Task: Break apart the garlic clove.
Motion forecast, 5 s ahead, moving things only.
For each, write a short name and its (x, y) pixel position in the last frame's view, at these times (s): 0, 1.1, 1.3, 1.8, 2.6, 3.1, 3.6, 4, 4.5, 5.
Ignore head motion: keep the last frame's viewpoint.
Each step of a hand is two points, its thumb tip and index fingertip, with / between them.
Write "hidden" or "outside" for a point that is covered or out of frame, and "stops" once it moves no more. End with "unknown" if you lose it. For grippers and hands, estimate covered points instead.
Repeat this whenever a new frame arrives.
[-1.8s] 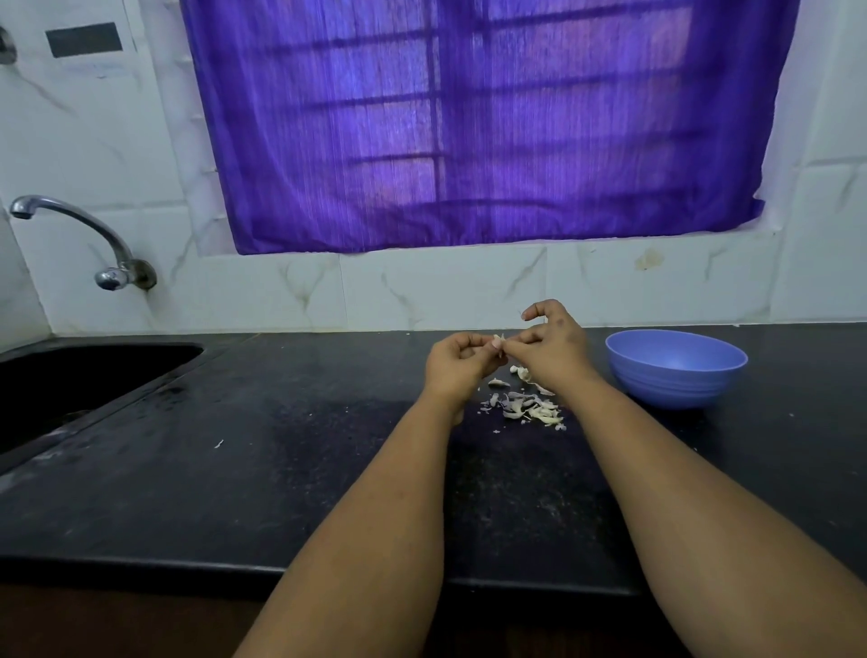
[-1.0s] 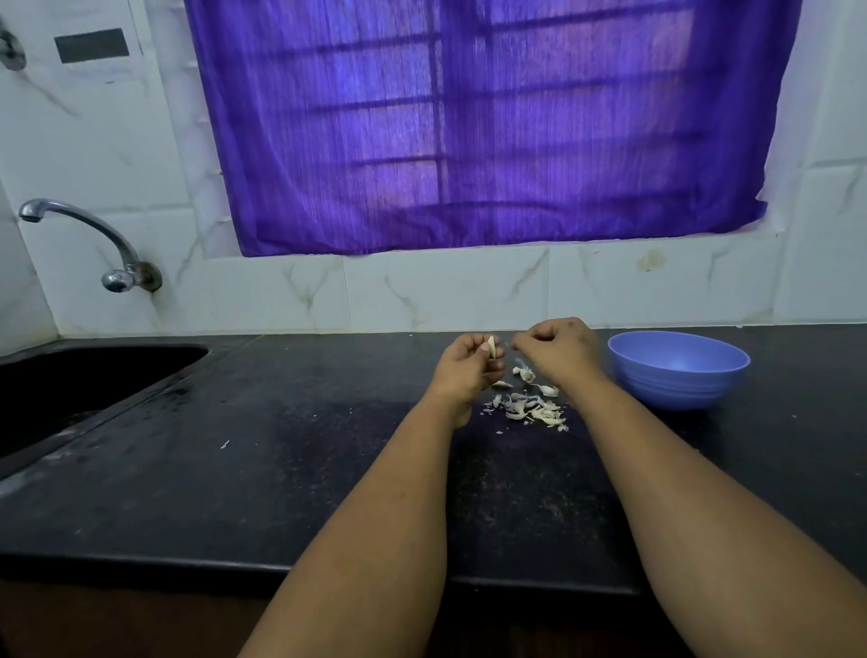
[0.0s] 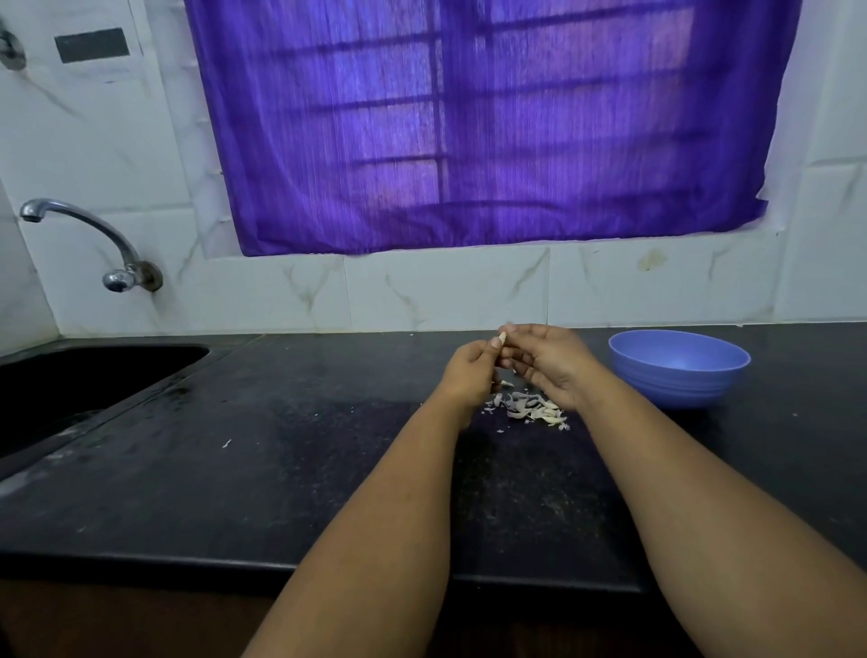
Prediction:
garlic clove with papery skin: (549, 389) (549, 389) (549, 389) (530, 378) (496, 359) (498, 349) (501, 355) (492, 360) (505, 362) (495, 343)
left hand: (498, 338)/(510, 358) (523, 361)/(514, 345) (490, 361)/(482, 352) (486, 357)/(481, 384) (487, 362)/(488, 355) (499, 350)/(499, 349) (486, 351)/(490, 358) (459, 343)/(466, 355) (489, 373)/(482, 363) (497, 349)/(496, 344)
right hand: (504, 331)/(499, 335) (651, 313)/(639, 316) (654, 329)/(647, 329) (557, 393)/(541, 391) (495, 366)/(503, 362) (504, 343)/(499, 356) (506, 342)/(506, 352) (494, 357)/(497, 348) (503, 357)/(508, 365) (495, 346)/(492, 341)

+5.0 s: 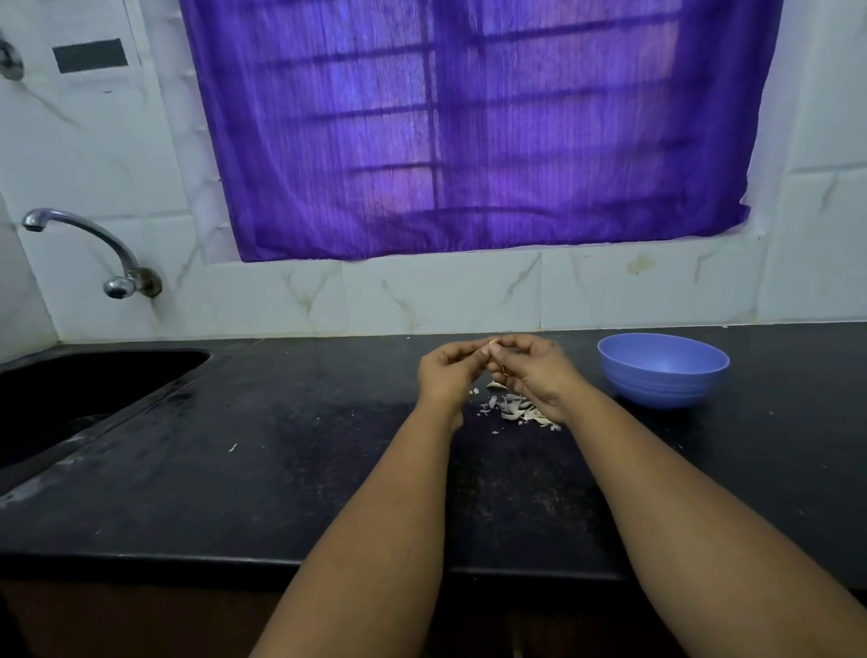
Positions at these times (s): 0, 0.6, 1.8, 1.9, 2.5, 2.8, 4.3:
garlic clove with papery skin: (489, 349) (498, 362) hidden hidden (491, 367) (490, 360) (475, 372)
left hand: (491, 354)/(490, 349) (462, 372)/(461, 378) (433, 363)/(434, 367) (438, 362)/(439, 364) (495, 369)/(490, 358) (486, 356)/(485, 355) (414, 363)/(419, 363)
right hand: (489, 352)/(486, 347) (498, 366)/(500, 361) (479, 399)/(477, 399) (475, 377)/(471, 378) (495, 365)/(494, 369) (492, 360)/(486, 366) (478, 372)/(478, 376)

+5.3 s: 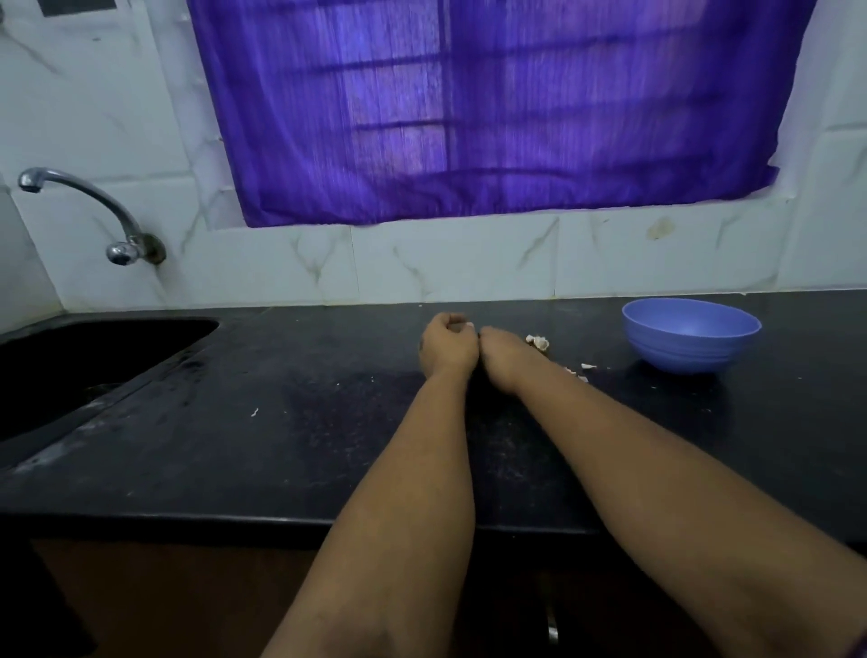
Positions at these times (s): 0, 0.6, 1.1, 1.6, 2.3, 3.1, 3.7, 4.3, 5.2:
left hand: (464, 321)/(467, 320) (521, 316)/(524, 313) (514, 313)/(517, 314) (518, 319)/(520, 307) (523, 315)/(524, 306) (519, 311)/(519, 301) (512, 306)/(518, 292) (524, 312)/(525, 305) (526, 313)/(524, 303)
right hand: (483, 358)/(482, 359) (525, 311)/(522, 324) (535, 302)/(535, 303) (517, 317)/(523, 308) (522, 312)/(527, 309) (526, 303)/(527, 304) (553, 318)/(559, 310) (521, 306)/(534, 288) (522, 304)/(534, 279)

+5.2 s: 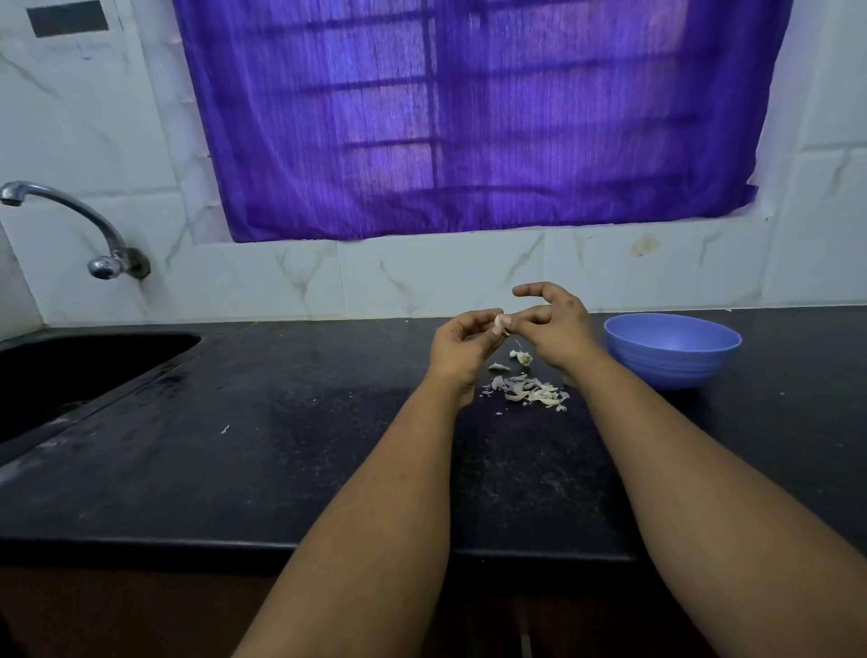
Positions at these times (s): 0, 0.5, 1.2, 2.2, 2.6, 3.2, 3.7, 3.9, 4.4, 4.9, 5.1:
garlic clove with papery skin: (501, 323) (502, 325) (497, 323) (498, 330) (477, 325) (480, 319) (495, 326) (495, 329) (501, 336) stops
left hand: (505, 327)/(503, 317) (509, 330)/(507, 319) (497, 324)/(502, 319) (500, 330)/(505, 328) (476, 326)/(482, 317) (479, 324)/(482, 313) (504, 334)/(492, 319) (506, 333)/(490, 314) (509, 346)/(506, 331) stops
right hand: (500, 319)/(513, 293) (503, 321)/(520, 287) (495, 324)/(500, 313) (497, 326)/(504, 328) (494, 328)/(495, 332) (534, 339)/(521, 329) (513, 309)/(513, 310) (499, 336)/(497, 325) (506, 337)/(507, 326) (504, 343)/(507, 334) (506, 342)/(511, 334)

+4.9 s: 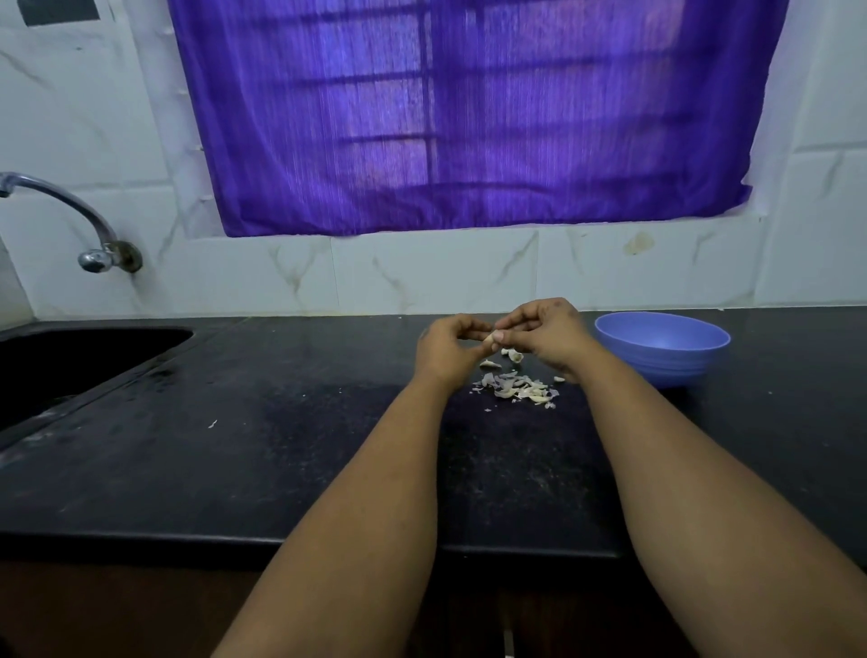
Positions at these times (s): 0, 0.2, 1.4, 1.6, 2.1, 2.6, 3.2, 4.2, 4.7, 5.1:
garlic clove with papery skin: (490, 338) (493, 336) (489, 333) (483, 330) (475, 319) (478, 326) (476, 324) (483, 330) (492, 327) (491, 325)
left hand: (499, 344)/(490, 333) (502, 338)/(494, 333) (496, 341)/(490, 331) (499, 336)/(486, 335) (491, 328)/(481, 318) (495, 331)/(479, 313) (491, 329)/(477, 315) (495, 338)/(490, 333) (497, 332)/(498, 321) (494, 330)/(495, 325)
right hand: (494, 340)/(497, 331) (496, 339)/(501, 331) (490, 330)/(494, 335) (495, 324)/(496, 329) (523, 316)/(529, 317) (518, 332)/(511, 327) (506, 328)/(511, 334) (484, 334)/(491, 329) (491, 326)/(496, 326) (491, 323)/(495, 324)

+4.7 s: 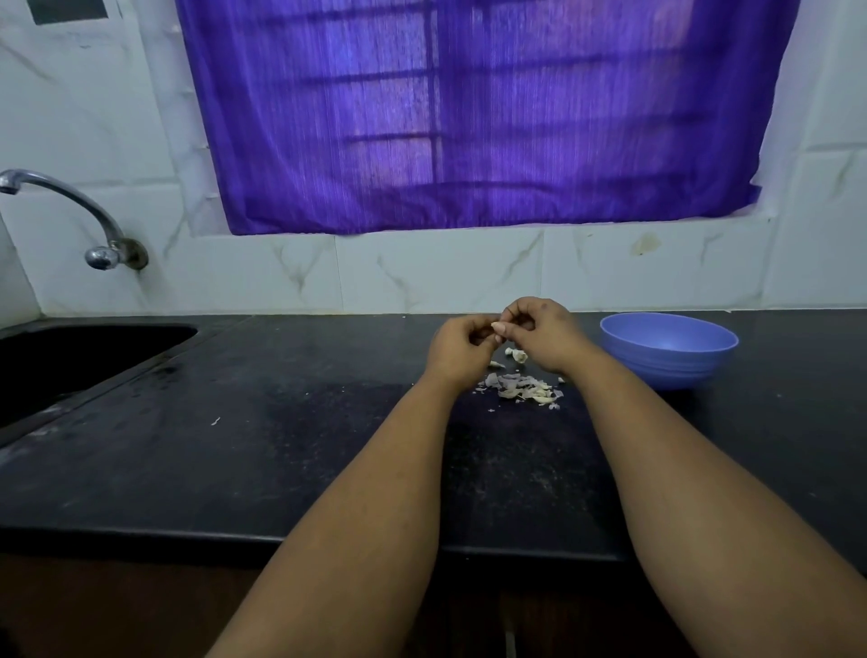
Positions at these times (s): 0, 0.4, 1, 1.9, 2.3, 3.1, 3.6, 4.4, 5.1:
garlic clove with papery skin: (496, 327) (495, 325) (497, 329) (495, 328) (493, 327) (484, 325) (461, 315) (480, 313) (495, 316)
left hand: (501, 332)/(502, 321) (498, 330)/(499, 325) (495, 325)/(503, 332) (488, 322)/(502, 333) (489, 331)/(501, 334) (487, 327)/(492, 324) (459, 310)/(468, 306) (484, 325)/(482, 314) (500, 329)/(491, 321)
right hand: (495, 325)/(500, 325) (495, 323)/(500, 324) (499, 328)/(507, 323) (499, 321)/(503, 324) (492, 319)/(494, 324) (490, 323)/(495, 327) (478, 325)/(481, 330) (534, 360)/(526, 362) (492, 321)/(504, 315)

